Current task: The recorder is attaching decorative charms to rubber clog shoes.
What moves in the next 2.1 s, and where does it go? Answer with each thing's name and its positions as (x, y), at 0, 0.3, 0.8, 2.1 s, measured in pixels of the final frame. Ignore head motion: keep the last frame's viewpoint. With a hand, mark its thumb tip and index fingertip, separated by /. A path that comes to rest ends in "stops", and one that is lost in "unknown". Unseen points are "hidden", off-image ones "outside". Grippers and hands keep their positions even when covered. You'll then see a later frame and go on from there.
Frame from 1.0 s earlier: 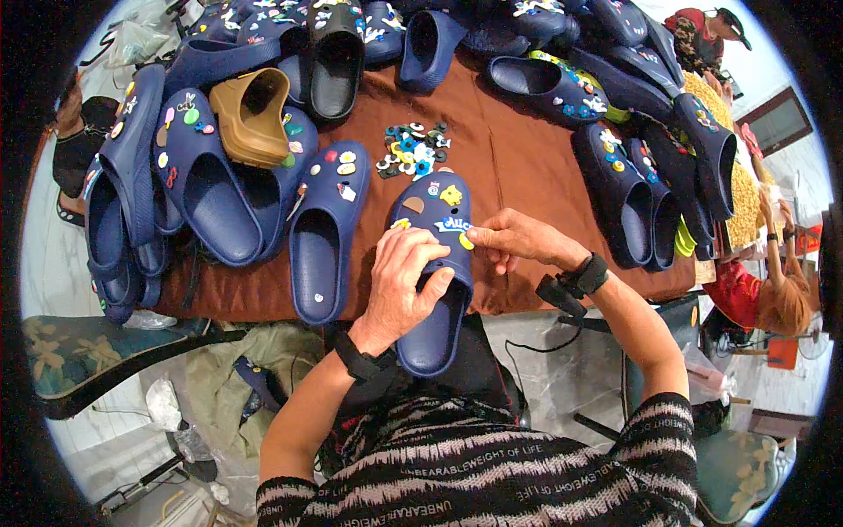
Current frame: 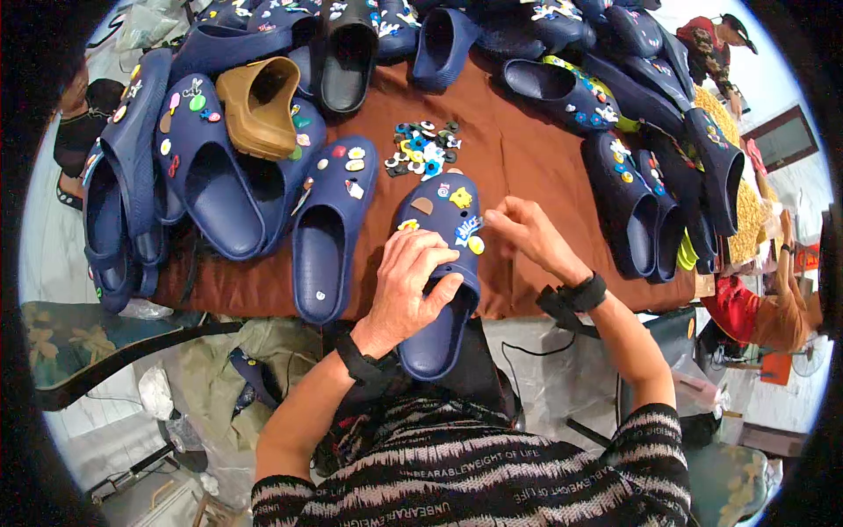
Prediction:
left hand: (461, 278)/(450, 256) (461, 274)/(451, 254) (460, 270)/(452, 247) (445, 262)/(436, 249)
right hand: (481, 219)/(489, 234) (471, 238)/(473, 259) (478, 234)/(476, 253) (459, 276)/(463, 254)

